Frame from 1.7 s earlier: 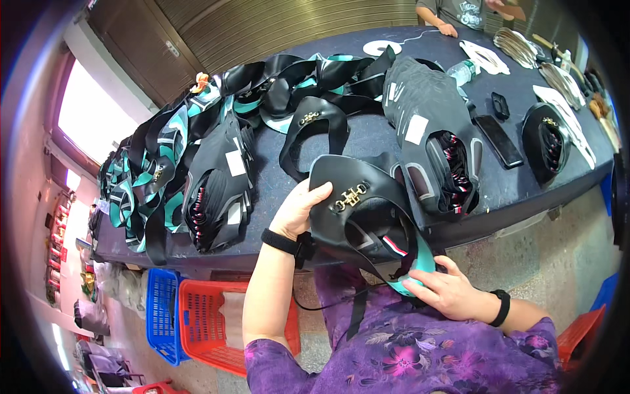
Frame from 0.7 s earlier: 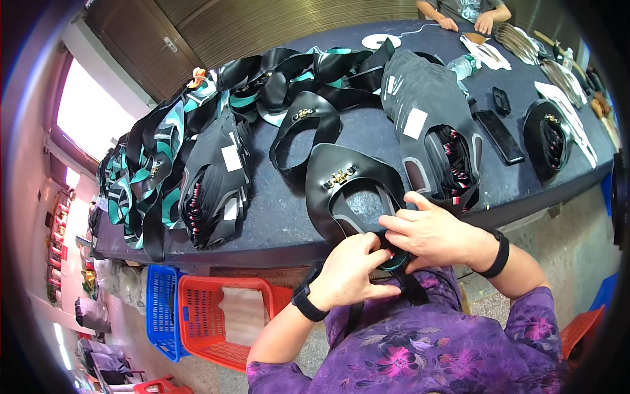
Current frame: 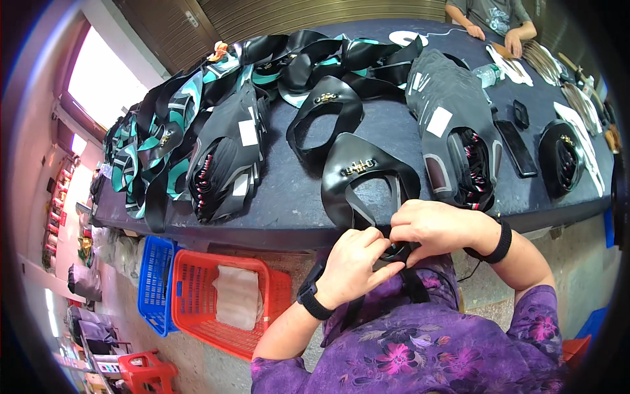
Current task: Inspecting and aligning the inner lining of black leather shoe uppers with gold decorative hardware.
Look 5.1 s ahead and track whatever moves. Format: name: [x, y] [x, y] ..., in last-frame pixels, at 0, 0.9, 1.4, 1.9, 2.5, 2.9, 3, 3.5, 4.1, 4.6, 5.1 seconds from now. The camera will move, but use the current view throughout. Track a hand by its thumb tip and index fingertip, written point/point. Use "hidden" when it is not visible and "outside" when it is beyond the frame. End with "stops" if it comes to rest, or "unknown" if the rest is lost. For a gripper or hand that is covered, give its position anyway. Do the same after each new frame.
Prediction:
black leather shoe upper with gold buckle and inner lining: [370, 189] [356, 188] [358, 187] [358, 186] [361, 187] [367, 192] [368, 189] [374, 211] [380, 225] [383, 225] [394, 193]
left hand: [397, 268]/[391, 245] [356, 246]/[349, 229] [353, 248]/[352, 229] [355, 248]/[353, 234] [357, 248]/[357, 242] [371, 272]/[366, 252] [373, 272]/[368, 250] [367, 283]/[365, 267] [343, 280]/[331, 288] [346, 276]/[331, 290] [362, 289]/[342, 296]
right hand: [414, 265]/[402, 244] [367, 256]/[357, 221] [367, 257]/[357, 222] [366, 259]/[359, 224] [366, 246]/[365, 228] [365, 257]/[365, 235] [371, 254]/[370, 228] [396, 233]/[377, 235] [385, 225]/[372, 225] [403, 223]/[384, 223] [407, 230]/[394, 205]

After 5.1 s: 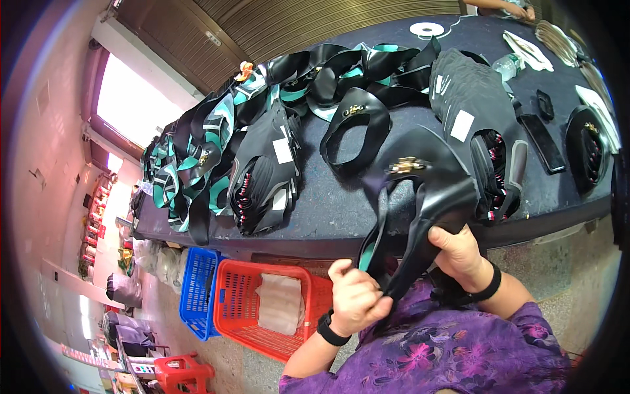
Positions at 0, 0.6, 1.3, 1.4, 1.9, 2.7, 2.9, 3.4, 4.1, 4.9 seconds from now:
black leather shoe upper with gold buckle and inner lining: [418, 202] [396, 226] [370, 224] [374, 222] [383, 216] [403, 216] [400, 220] [394, 220] [397, 230] [398, 234]
left hand: [390, 294]/[372, 301] [402, 301]/[392, 300] [406, 297]/[400, 279] [404, 293]/[399, 272] [403, 261]/[410, 255] [408, 236]/[410, 232] [404, 259]/[406, 247] [413, 268]/[413, 253] [393, 250]/[390, 241] [371, 238]/[384, 226]
right hand: [431, 237]/[419, 214] [427, 222]/[419, 214] [426, 299]/[414, 275] [427, 294]/[418, 276] [442, 294]/[437, 275] [442, 276]/[454, 260] [446, 272]/[454, 259] [443, 268]/[454, 260] [450, 272]/[456, 261] [411, 281]/[409, 267]

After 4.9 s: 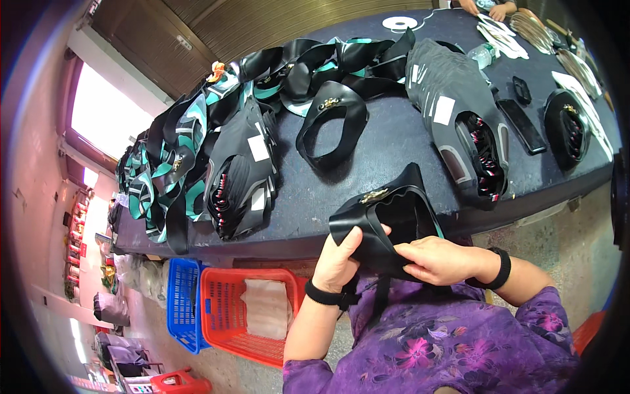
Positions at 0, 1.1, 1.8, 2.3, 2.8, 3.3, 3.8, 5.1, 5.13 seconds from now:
black leather shoe upper with gold buckle and inner lining: [386, 223] [400, 267] [414, 259] [410, 266] [434, 308] [428, 275] [385, 231] [398, 236] [398, 236]
left hand: [359, 230]/[371, 217] [367, 287]/[398, 269] [365, 289]/[386, 260] [356, 307]/[395, 288] [393, 342]/[434, 337] [374, 312]/[407, 301] [341, 238]/[342, 224] [338, 233]/[332, 260] [338, 234]/[332, 260]
right hand: [404, 270]/[400, 256] [432, 250]/[426, 243] [454, 264]/[447, 261] [469, 236]/[448, 206] [449, 285]/[441, 271] [480, 253]/[435, 222] [432, 237]/[408, 204] [448, 210]/[431, 189] [448, 210]/[432, 188]

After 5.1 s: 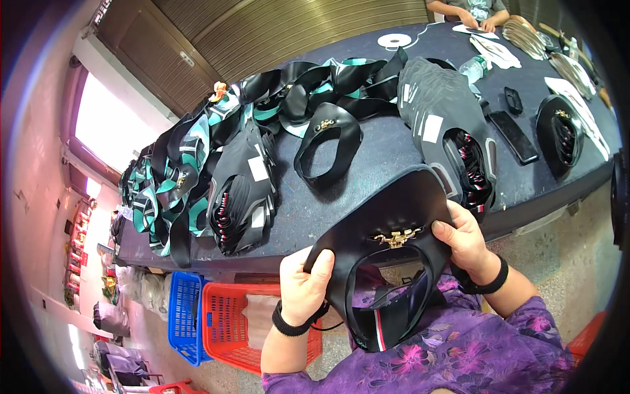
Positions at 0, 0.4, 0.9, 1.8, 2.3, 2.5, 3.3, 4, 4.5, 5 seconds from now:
black leather shoe upper with gold buckle and inner lining: [386, 251] [386, 246] [382, 239] [384, 231] [383, 241] [382, 247] [372, 201] stops
left hand: [329, 250]/[324, 274] [328, 247]/[337, 246] [326, 238]/[338, 215] [337, 240]/[357, 217] [352, 233]/[370, 225] [350, 235]/[364, 224] [346, 240]/[357, 216] [372, 257]/[370, 226] [369, 257]/[373, 237] [358, 257]/[365, 233]
right hand: [434, 226]/[419, 206] [433, 219]/[420, 185] [428, 210]/[401, 199] [420, 215]/[390, 216] [415, 214]/[388, 218] [413, 218]/[392, 212] [394, 249]/[371, 221] [388, 251]/[375, 230] [394, 248]/[377, 234] [391, 252]/[373, 245]

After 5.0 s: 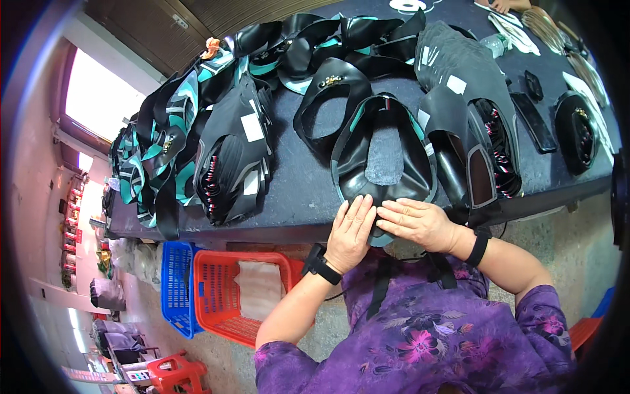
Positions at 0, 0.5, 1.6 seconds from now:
black leather shoe upper with gold buckle and inner lining: [384, 169] [383, 165] [367, 175]
left hand: [363, 231]/[374, 206] [396, 230]/[402, 199] [382, 223]/[365, 196]
right hand: [401, 230]/[382, 221] [412, 225]/[409, 221] [412, 207]/[407, 197]

